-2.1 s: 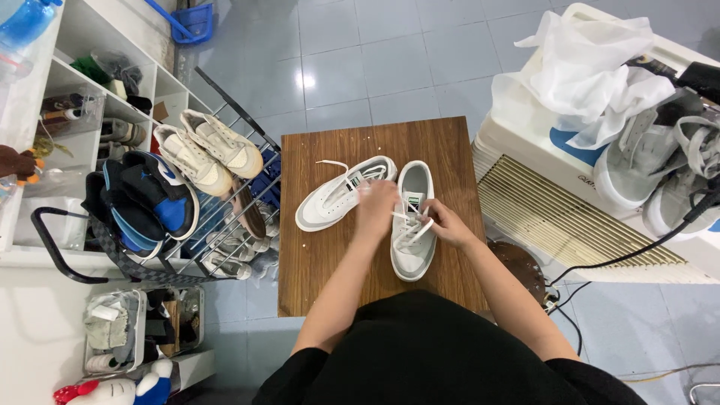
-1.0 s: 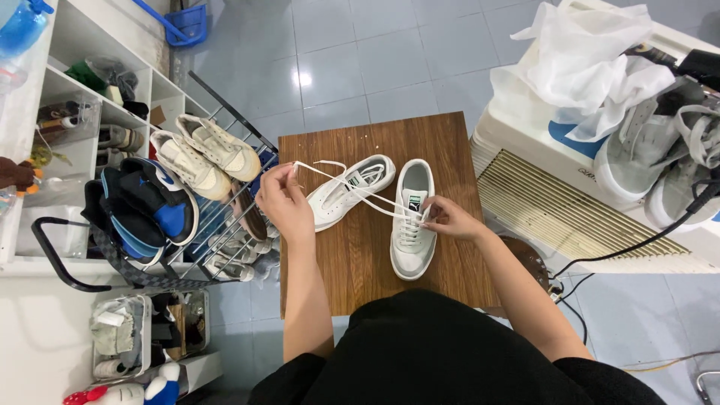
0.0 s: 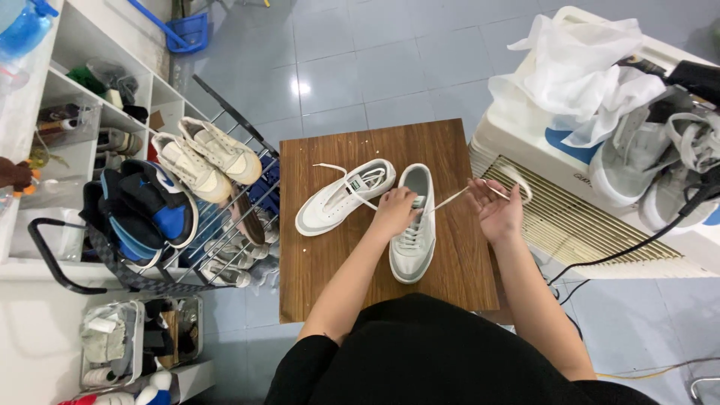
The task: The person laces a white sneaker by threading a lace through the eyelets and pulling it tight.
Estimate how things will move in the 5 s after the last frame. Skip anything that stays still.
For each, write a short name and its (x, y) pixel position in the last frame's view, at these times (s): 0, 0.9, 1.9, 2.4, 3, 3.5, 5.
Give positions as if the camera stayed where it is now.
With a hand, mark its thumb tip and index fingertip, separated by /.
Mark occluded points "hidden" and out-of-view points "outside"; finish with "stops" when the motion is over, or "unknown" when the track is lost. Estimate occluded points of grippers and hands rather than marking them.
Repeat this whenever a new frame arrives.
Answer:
white sneaker with grey toe: (413, 224) (428, 228) stops
white shoelace: (436, 208) (438, 203) (406, 231) (408, 236) (391, 238) (397, 239) (435, 213)
left hand: (419, 209)/(416, 194) (433, 204)/(427, 203) (368, 214)/(369, 203) (385, 234)/(384, 222) (402, 228)/(400, 227) (406, 226)/(403, 227) (410, 227)/(410, 215)
right hand: (518, 187)/(489, 187) (479, 177)/(449, 188) (406, 243)/(403, 238) (369, 269)/(371, 258) (415, 221)/(415, 212) (421, 226)/(421, 222) (535, 155)/(534, 158)

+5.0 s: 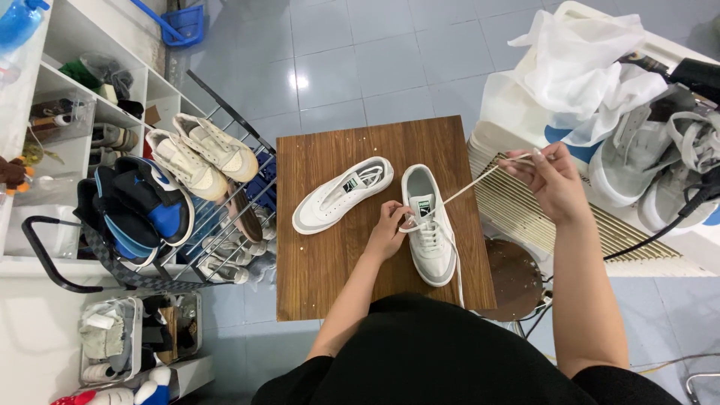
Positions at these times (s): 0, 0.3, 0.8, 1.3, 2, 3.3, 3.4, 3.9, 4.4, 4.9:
white sneaker with grey toe: (428, 225) (429, 225) (428, 225) (427, 225) (427, 225) (410, 228) stops
white shoelace: (436, 210) (445, 210) (452, 221) (430, 227) (436, 241) (425, 220) (432, 218) (437, 214) (417, 227) (421, 228)
left hand: (411, 224)/(411, 212) (408, 228)/(411, 213) (422, 206)/(415, 201) (425, 213)/(418, 200) (441, 233)/(438, 223) (395, 217)/(393, 206) (409, 215)/(411, 204) (446, 210)/(452, 213) (403, 225)/(404, 231) (421, 221)/(422, 217)
right hand: (540, 153)/(539, 156) (615, 150)/(609, 155) (535, 202)/(544, 203) (425, 241)/(434, 233) (436, 251)/(440, 262) (478, 200)/(481, 216) (502, 192)/(511, 212) (469, 222)/(477, 210) (439, 219)/(438, 216) (438, 219)/(439, 218)

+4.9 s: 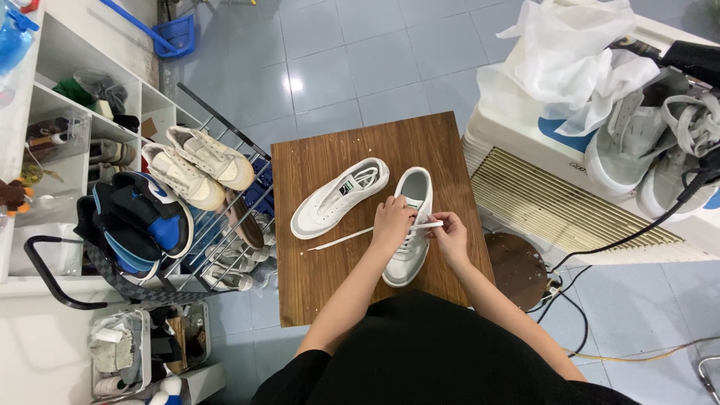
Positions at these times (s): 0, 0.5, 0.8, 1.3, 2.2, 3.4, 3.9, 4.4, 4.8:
white shoelace: (414, 227) (414, 230) (414, 229) (388, 213) (400, 217) (393, 231) (394, 231) (397, 228) (402, 226)
left hand: (413, 220)/(415, 216) (414, 221)/(416, 218) (410, 219)/(410, 222) (313, 178)/(320, 178) (364, 200)/(364, 192) (385, 210)/(384, 207) (385, 210)/(382, 209) (378, 211)/(393, 208) (395, 212)/(400, 203)
right hand: (431, 218)/(432, 217) (426, 219)/(432, 214) (424, 220)/(422, 209) (415, 227)/(425, 213) (448, 213)/(445, 226) (418, 206)/(415, 198) (404, 217)/(403, 212) (410, 215)/(410, 210) (413, 211)/(415, 207)

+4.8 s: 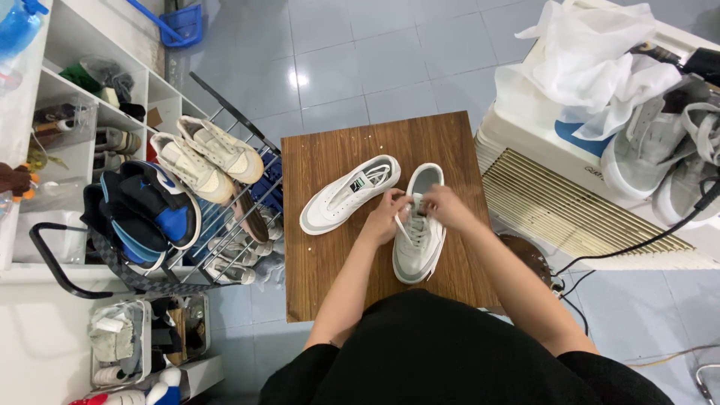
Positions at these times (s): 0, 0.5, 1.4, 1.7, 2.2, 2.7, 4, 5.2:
white shoelace: (413, 225) (443, 207) (427, 210) (419, 214) (423, 223) (425, 217) (441, 212) (431, 223)
left hand: (406, 211)/(412, 202) (417, 206)/(416, 198) (315, 177)/(315, 177) (414, 221)/(397, 190) (440, 243)/(407, 202) (404, 209)/(400, 216) (452, 207)/(452, 206) (426, 211)/(426, 208)
right hand: (423, 211)/(425, 207) (563, 177)/(561, 183) (540, 193)/(536, 194) (435, 198)/(434, 188) (423, 198)/(426, 202) (439, 212)/(449, 210) (498, 193)/(491, 186) (453, 206)/(451, 207)

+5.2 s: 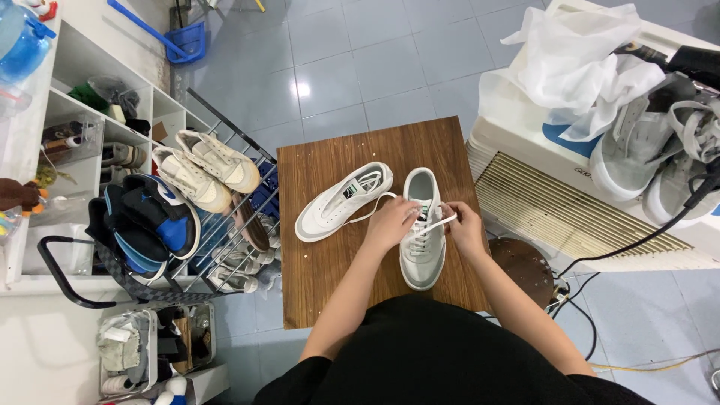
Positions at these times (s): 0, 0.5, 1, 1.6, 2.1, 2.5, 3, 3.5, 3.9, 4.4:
white shoelace: (423, 226) (426, 224) (427, 223) (426, 223) (426, 227) (410, 207) (427, 213) (423, 211) (411, 219) (405, 222)
left hand: (417, 215)/(417, 211) (426, 214)/(428, 207) (426, 213)/(428, 208) (425, 211)/(427, 209) (423, 208)/(423, 207) (375, 177)/(381, 180) (398, 206)/(403, 192) (379, 201)/(378, 181) (385, 203)/(384, 179) (392, 216)/(391, 202)
right hand: (444, 209)/(443, 209) (440, 205)/(445, 207) (441, 203)/(450, 205) (439, 200)/(446, 194) (431, 203)/(432, 201) (427, 222)/(432, 210) (488, 206)/(470, 208) (492, 204)/(507, 198) (414, 223)/(408, 212) (389, 263)/(391, 256)

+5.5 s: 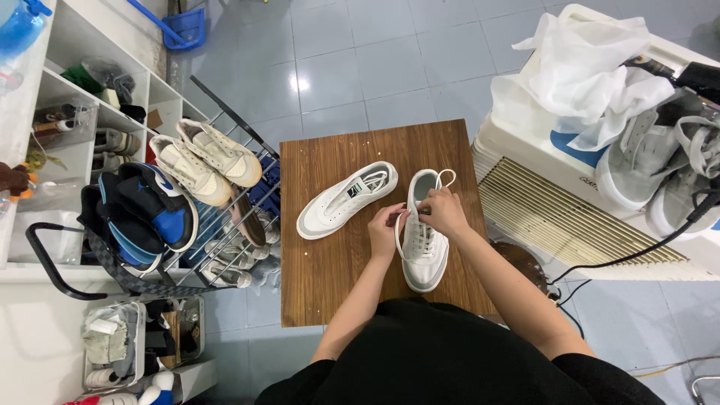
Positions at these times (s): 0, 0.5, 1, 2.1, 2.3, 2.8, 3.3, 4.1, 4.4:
white shoelace: (416, 225) (417, 222) (432, 200) (430, 216) (432, 214) (436, 216) (431, 213) stops
left hand: (406, 214)/(402, 204) (409, 217)/(416, 205) (414, 215)/(413, 207) (422, 202)/(424, 202) (427, 203)/(429, 203) (435, 221)/(431, 209) (432, 217)/(430, 212) stops
right hand: (422, 218)/(421, 211) (423, 215)/(423, 210) (505, 143)/(504, 149) (433, 214)/(431, 212) (438, 207)/(438, 208) (452, 189)/(450, 182) (445, 203)/(445, 198) (440, 215)/(437, 210) (447, 208)/(442, 207)

